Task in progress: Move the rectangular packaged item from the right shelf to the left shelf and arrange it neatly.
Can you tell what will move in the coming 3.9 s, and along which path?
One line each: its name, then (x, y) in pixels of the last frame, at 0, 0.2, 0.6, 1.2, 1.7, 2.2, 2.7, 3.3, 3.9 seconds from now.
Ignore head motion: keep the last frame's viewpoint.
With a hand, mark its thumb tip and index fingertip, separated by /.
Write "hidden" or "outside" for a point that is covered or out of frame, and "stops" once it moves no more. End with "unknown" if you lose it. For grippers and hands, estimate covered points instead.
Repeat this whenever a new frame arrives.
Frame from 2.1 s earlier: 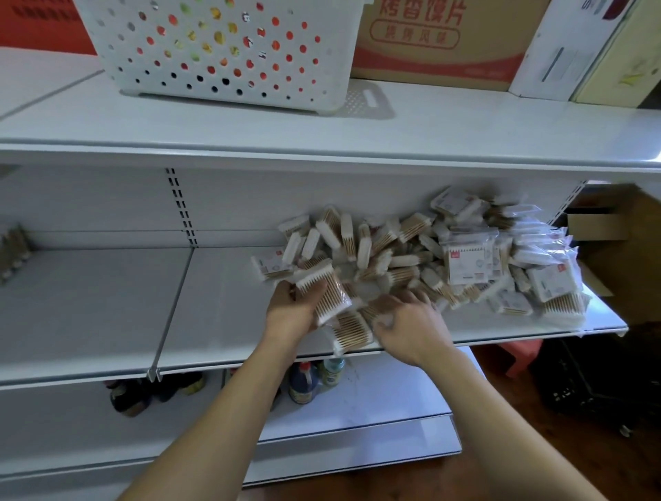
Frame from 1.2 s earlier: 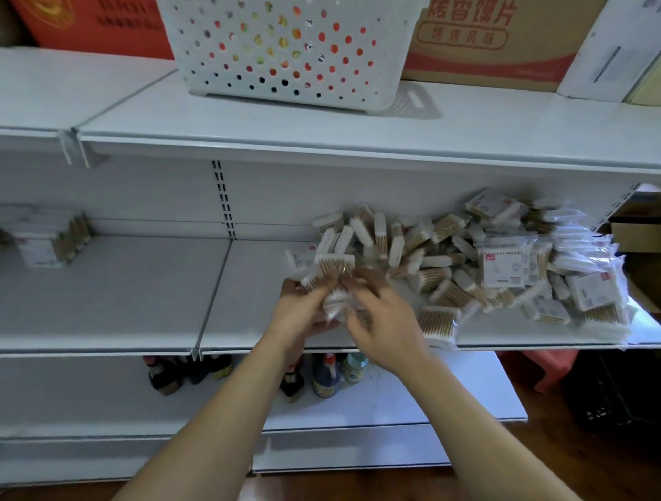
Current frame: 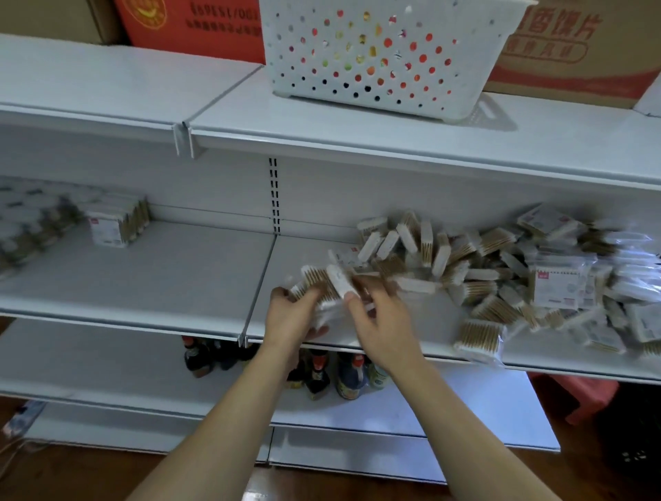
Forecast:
bunch of cotton swab packs: (315, 289) (278, 290) (226, 295) (107, 264) (27, 240) (7, 220) (28, 209) (40, 225) (18, 213)
cotton swab pack: (344, 279) (306, 290) (277, 278) (168, 244) (114, 228) (122, 232) hidden hidden (62, 229)
cotton swab pack: hidden hidden hidden hidden hidden hidden hidden (70, 202) (87, 221)
left hand: (325, 286)/(304, 285) (292, 286)/(272, 289) (221, 283)/(212, 288) (96, 259)/(88, 257) (14, 232)/outside outside (13, 202)/(12, 187) (13, 202)/(25, 198) outside
right hand: (349, 292)/(350, 277) (294, 311)/(314, 281) (271, 285)/(267, 298) (157, 252)/(161, 228) (109, 220)/(108, 214) (108, 234)/(109, 219) (61, 210)/(63, 211) (85, 204)/(70, 203) (100, 219)/(96, 206)

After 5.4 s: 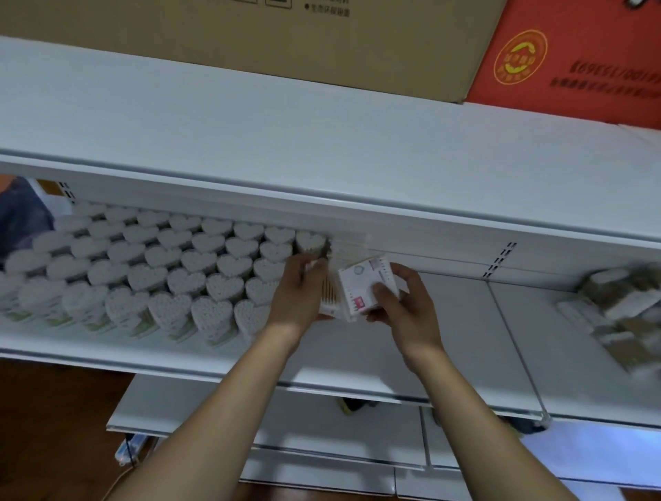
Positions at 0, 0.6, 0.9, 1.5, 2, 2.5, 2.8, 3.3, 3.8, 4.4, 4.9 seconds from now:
bunch of cotton swab packs: (328, 291) (312, 277) (314, 288) (296, 292) (306, 297) (360, 293) (356, 298) (342, 324) stops
cotton swab pack: (368, 285) (351, 302) (353, 321) (345, 311) (340, 317) (340, 317) hidden hidden hidden hidden hidden
left hand: (320, 261)/(315, 255) (331, 280)/(310, 251) (313, 283)/(307, 256) (280, 280)/(280, 259) (292, 282)/(288, 264) (320, 266)/(332, 301) (339, 299)/(339, 301) (328, 321)/(321, 309) (329, 319)/(315, 302) (547, 383)/(526, 348) outside
right hand: (377, 284)/(384, 267) (359, 308)/(356, 267) (356, 315)/(361, 296) (351, 312)/(353, 295) (348, 303)/(355, 284) (374, 293)/(374, 285) (373, 303)/(382, 272) (358, 314)/(350, 297) (364, 317)/(371, 292) (609, 406)/(609, 382) outside

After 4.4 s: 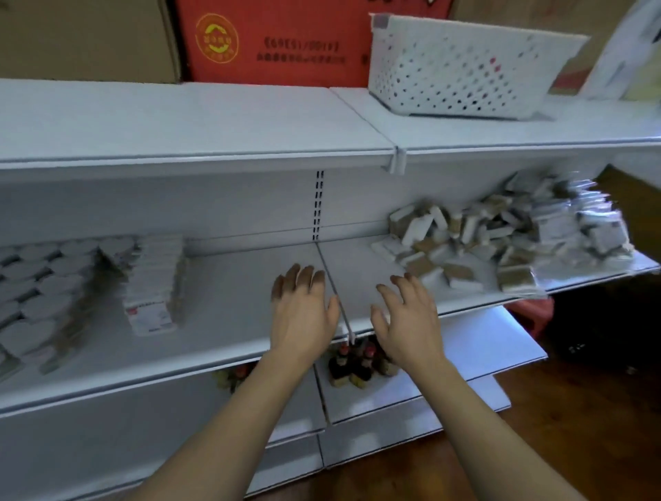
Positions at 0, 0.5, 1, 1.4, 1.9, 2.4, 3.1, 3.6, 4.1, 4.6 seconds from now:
cotton swab pack: (516, 279) (516, 279) (510, 277) (498, 262) hidden hidden hidden hidden hidden hidden
bunch of cotton swab packs: (462, 276) (462, 276) (467, 272) (461, 260) (431, 285) (418, 283) (373, 280) (342, 298) (210, 333) (123, 367)
cotton swab pack: (422, 269) (422, 269) (422, 269) (422, 269) (422, 269) (422, 269) (419, 254) (370, 276) (235, 291) (162, 324)
left hand: (331, 305)/(317, 283) (442, 290)/(428, 270) (488, 267)/(473, 264) (486, 243)/(465, 248) (442, 271)/(436, 270) (436, 263)/(415, 262) (378, 257)/(352, 255) (346, 261)/(318, 265) (203, 324)/(168, 305) (94, 364)/(78, 347)
right hand: (380, 307)/(384, 290) (479, 284)/(482, 263) (515, 283)/(521, 275) (510, 259)/(499, 253) (480, 275)/(472, 259) (456, 274)/(448, 257) (436, 240)/(423, 246) (378, 274)/(369, 275) (250, 295)/(244, 268) (174, 321)/(160, 305)

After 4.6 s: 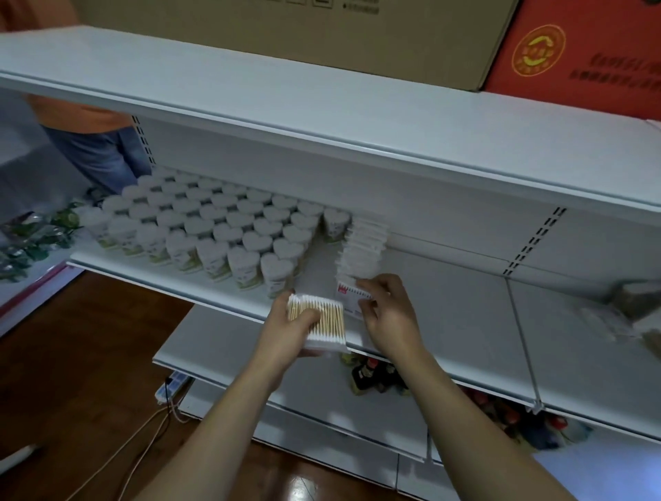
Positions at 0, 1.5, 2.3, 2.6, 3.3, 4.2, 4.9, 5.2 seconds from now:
bunch of cotton swab packs: (318, 321) (344, 294) (297, 314) (303, 314) (419, 296) (402, 243) (396, 240) (396, 240)
cotton swab pack: hidden (382, 298) (345, 308) (344, 310) hidden hidden hidden hidden
left hand: (315, 313)/(303, 293) (361, 282)/(344, 267) (286, 299)/(289, 282) (294, 297)/(296, 282) (369, 272)/(369, 282) (360, 310)/(377, 257) (399, 292)/(395, 245) (498, 323)/(494, 275)
right hand: (366, 302)/(360, 284) (397, 288)/(394, 286) (357, 309)/(359, 295) (355, 307)/(361, 289) (431, 302)/(440, 286) (415, 241)/(414, 232) (436, 270)/(445, 249) (543, 337)/(556, 320)

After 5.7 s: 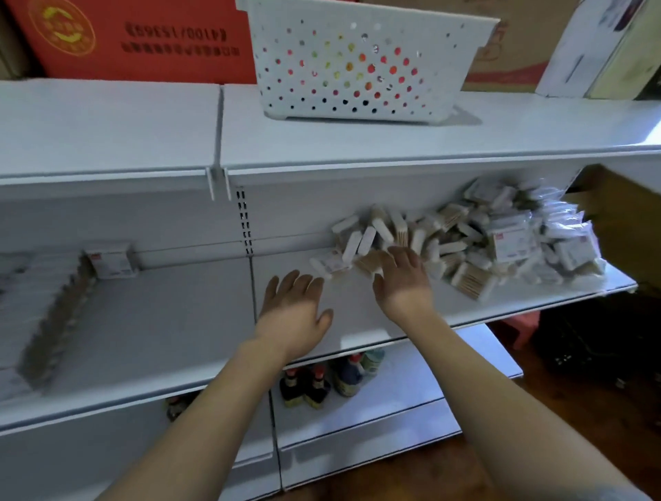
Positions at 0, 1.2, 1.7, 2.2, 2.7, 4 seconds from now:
cotton swab pack: (370, 262) (370, 262) (370, 262) (370, 262) (367, 246) (294, 263)
bunch of cotton swab packs: hidden (293, 281) (311, 281) (341, 259) (347, 252) (266, 281)
cotton swab pack: (330, 265) (327, 265) (343, 267) (362, 260) hidden hidden
left hand: (330, 307)/(318, 274) (294, 273)/(296, 271) (310, 263)/(319, 268) (353, 246)/(357, 254) (352, 226)/(353, 243) (288, 258)/(264, 267)
right hand: (383, 281)/(383, 257) (325, 273)/(332, 261) (343, 275)/(343, 263) (397, 242)/(400, 220) (389, 251)/(380, 230) (313, 270)/(305, 260)

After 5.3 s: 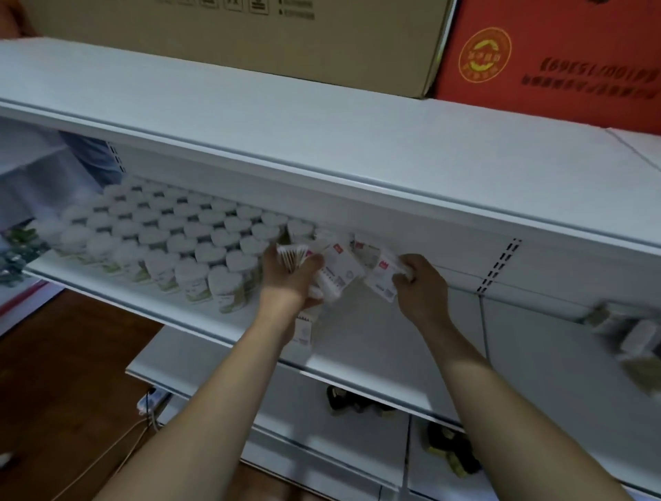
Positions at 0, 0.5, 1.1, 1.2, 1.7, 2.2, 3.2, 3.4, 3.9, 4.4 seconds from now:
cotton swab pack: (387, 275) (374, 262) (372, 259) (372, 260) (379, 258) hidden hidden hidden hidden hidden
bunch of cotton swab packs: (305, 267) (288, 241) (291, 241) (293, 243) (297, 249) (328, 258) (296, 249) (302, 250) (336, 253) (310, 254)
cotton swab pack: hidden hidden hidden hidden hidden hidden (313, 265) (320, 266) (369, 268) (362, 278)
cotton swab pack: (339, 267) (323, 248) (324, 251) (328, 253) (333, 259) (376, 268) (366, 269) (366, 270) hidden hidden
left hand: (318, 256)/(283, 240) (303, 232)/(275, 214) (304, 235)/(283, 218) (308, 237)/(285, 220) (313, 243)/(291, 228) (342, 247)/(324, 229) (303, 247)/(295, 230) (313, 250)/(303, 231) (344, 246)/(336, 230) (304, 241)/(302, 240)
right hand: (401, 275)/(399, 261) (382, 264)/(378, 253) (377, 260)/(381, 251) (376, 260)/(380, 252) (382, 257)/(394, 246) (395, 264)/(388, 263) (374, 265)/(393, 256) (377, 263)/(394, 260) (390, 267)/(391, 257) (375, 278)/(375, 263)

